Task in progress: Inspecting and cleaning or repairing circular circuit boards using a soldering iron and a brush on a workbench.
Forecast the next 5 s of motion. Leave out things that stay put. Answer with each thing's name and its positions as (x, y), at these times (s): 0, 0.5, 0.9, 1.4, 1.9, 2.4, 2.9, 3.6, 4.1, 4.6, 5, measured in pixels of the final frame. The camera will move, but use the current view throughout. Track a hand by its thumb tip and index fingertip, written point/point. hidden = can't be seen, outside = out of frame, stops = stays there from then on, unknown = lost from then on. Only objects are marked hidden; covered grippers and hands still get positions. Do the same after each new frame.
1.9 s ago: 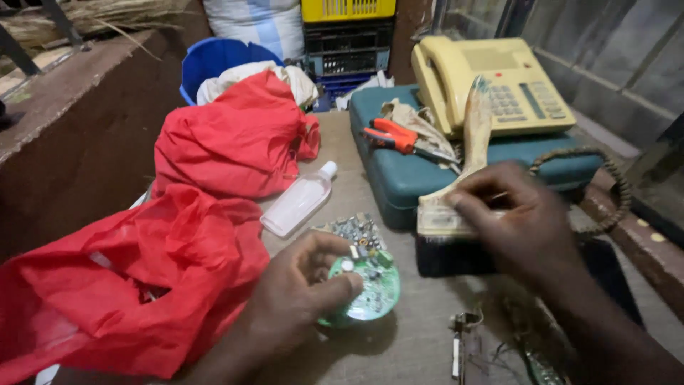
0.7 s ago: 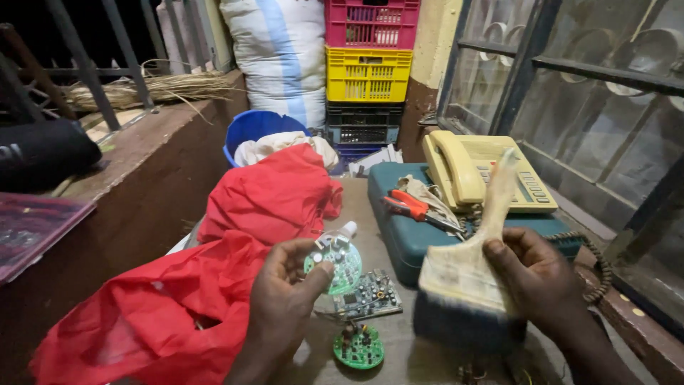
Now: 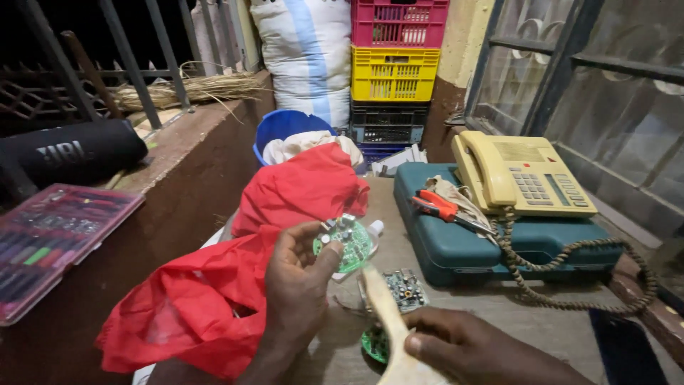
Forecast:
wide wooden paintbrush: (404, 358) (327, 378) (322, 365) (301, 371) (317, 315) stops
round green circuit board: (344, 245) (361, 261) (341, 246) (276, 220) (358, 259) (449, 341) (452, 340) (450, 331) (418, 333) hidden hidden
red fabric bag: (302, 190) (302, 190) (302, 190) (302, 190) (302, 190) (302, 190) (309, 191) (304, 204) (305, 206) (318, 215) (302, 220)
left hand: (338, 244)/(322, 227) (360, 262)/(350, 236) (340, 248)/(326, 226) (271, 224)/(249, 208) (355, 261)/(344, 236) (418, 334)/(413, 309) (343, 199)/(328, 186) (239, 175)/(246, 183) (272, 199)/(272, 194) (241, 188)/(244, 195) (224, 200)/(226, 203)
right hand: (406, 339)/(390, 339) (333, 358)/(319, 356) (334, 383)/(329, 376) (284, 339)/(270, 328) (416, 263)/(404, 263) (443, 325)/(429, 319) (438, 315)/(427, 314) (437, 311)/(433, 295) (319, 236)/(322, 225) (317, 291)/(319, 279) (323, 236)/(307, 230)

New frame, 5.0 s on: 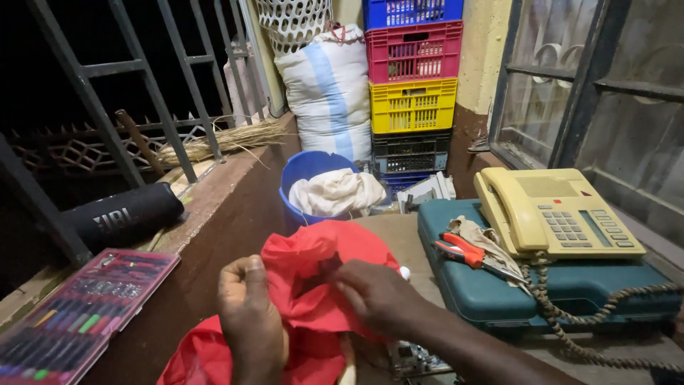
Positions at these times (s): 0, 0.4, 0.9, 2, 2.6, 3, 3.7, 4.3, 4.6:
left hand: (252, 262)/(254, 264) (264, 264)/(269, 272) (252, 263)/(258, 270) (262, 265)/(268, 273) (269, 264)/(275, 275) (273, 265)/(279, 276) stops
right hand: (347, 291)/(331, 285) (325, 287)/(296, 282) (306, 272)/(310, 272) (299, 268)/(323, 261) (309, 267)/(323, 260) (322, 274)/(324, 269) (334, 275)/(332, 265) (358, 275)/(361, 285) (338, 263)/(362, 274)

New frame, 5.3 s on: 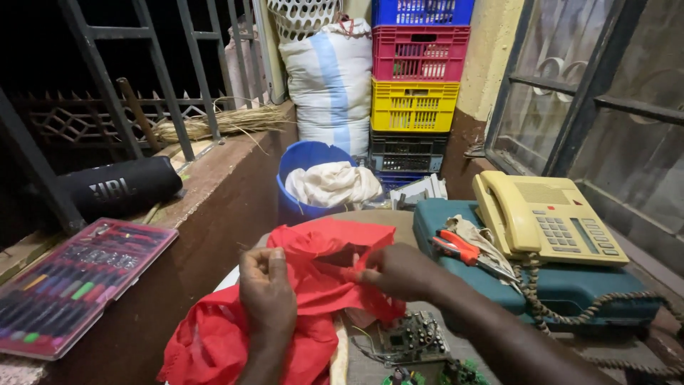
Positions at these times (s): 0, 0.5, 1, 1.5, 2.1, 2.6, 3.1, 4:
round green circuit board: (462, 374) (462, 374) (462, 374) (462, 374) (462, 374) outside outside (465, 375)
red soldering iron with black cord: (344, 273) (343, 268) (389, 252) (447, 219) (507, 314) (495, 341) (501, 344) (496, 322)
left hand: (275, 251)/(277, 260) (280, 257)/(294, 251) (252, 273)/(264, 257) (289, 273)/(290, 258) (454, 371)/(422, 364) outside outside/(453, 378) outside/(461, 343)
right hand: (348, 275)/(376, 287) (339, 273)/(346, 279) (405, 268)/(395, 255) (446, 252)/(438, 253) (490, 320)/(496, 347) (474, 333)/(495, 375) (473, 361)/(486, 363) (477, 342)/(473, 336)

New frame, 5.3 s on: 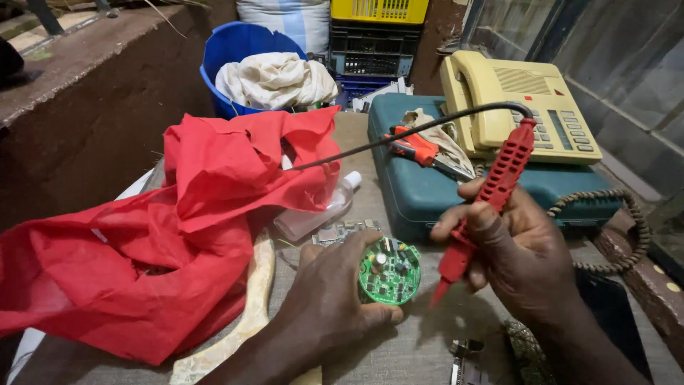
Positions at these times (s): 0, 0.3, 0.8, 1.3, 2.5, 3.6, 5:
round green circuit board: (389, 273) (401, 294) (401, 296) (401, 294) stops
red soldering iron with black cord: (486, 205) (484, 198) (468, 196) (466, 195) (464, 194) (459, 193) (458, 193)
left hand: (401, 318)/(380, 240) (403, 345)/(397, 258) (411, 344)/(398, 261) (407, 345)/(400, 260) (405, 343)/(400, 259) (403, 337)/(396, 252) (405, 340)/(394, 254)
right hand: (479, 206)/(463, 196) (490, 185)/(464, 178) (466, 198)/(453, 178) (459, 203)/(450, 178) (458, 203)/(447, 178) (452, 202)/(444, 175) (448, 204)/(440, 176)

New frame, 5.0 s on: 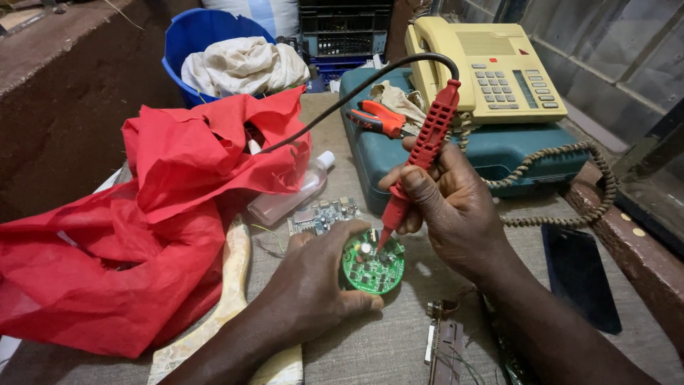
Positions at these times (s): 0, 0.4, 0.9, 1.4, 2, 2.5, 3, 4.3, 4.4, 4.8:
round green circuit board: (373, 263) (372, 263) (372, 263) (373, 265) (374, 265) (378, 278) (380, 291) (380, 281) stops
red soldering iron with black cord: (420, 160) (421, 161) (425, 163) (426, 161) (421, 162) (423, 163) (424, 165) (397, 180) (394, 183) (384, 192)
left hand: (382, 310)/(368, 229) (380, 312)/(368, 228) (380, 310)/(369, 228) (381, 311)/(369, 229) (382, 312)/(367, 230) (385, 327)/(375, 239) (389, 344)/(382, 258) (318, 339)/(326, 253) (318, 340)/(323, 258) (314, 337)/(323, 260)
right hand: (409, 172)/(404, 146) (410, 170)/(405, 143) (422, 160)/(412, 142) (424, 160)/(411, 141) (412, 168)/(405, 143) (416, 167)/(408, 143) (416, 167)/(409, 145) (386, 198)/(384, 164) (382, 204)/(377, 173) (370, 220)/(367, 188)

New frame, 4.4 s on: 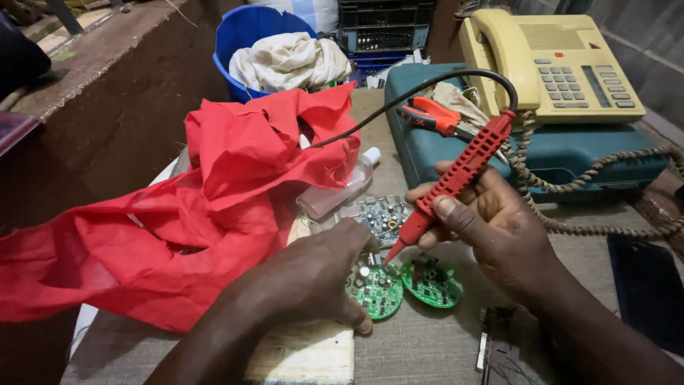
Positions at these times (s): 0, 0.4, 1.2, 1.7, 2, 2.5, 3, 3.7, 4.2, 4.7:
red soldering iron with black cord: (453, 183) (442, 192) (431, 200) (431, 201) (433, 199) (433, 199) (435, 198) (434, 199) (438, 195) (443, 193)
right hand: (441, 204)/(434, 173) (426, 220)/(423, 187) (415, 232)/(408, 194) (415, 232)/(408, 195) (417, 229)/(410, 193) (417, 229)/(410, 193) (419, 227)/(414, 190) (418, 227)/(411, 192) (423, 222)/(418, 187) (427, 217)/(423, 185)

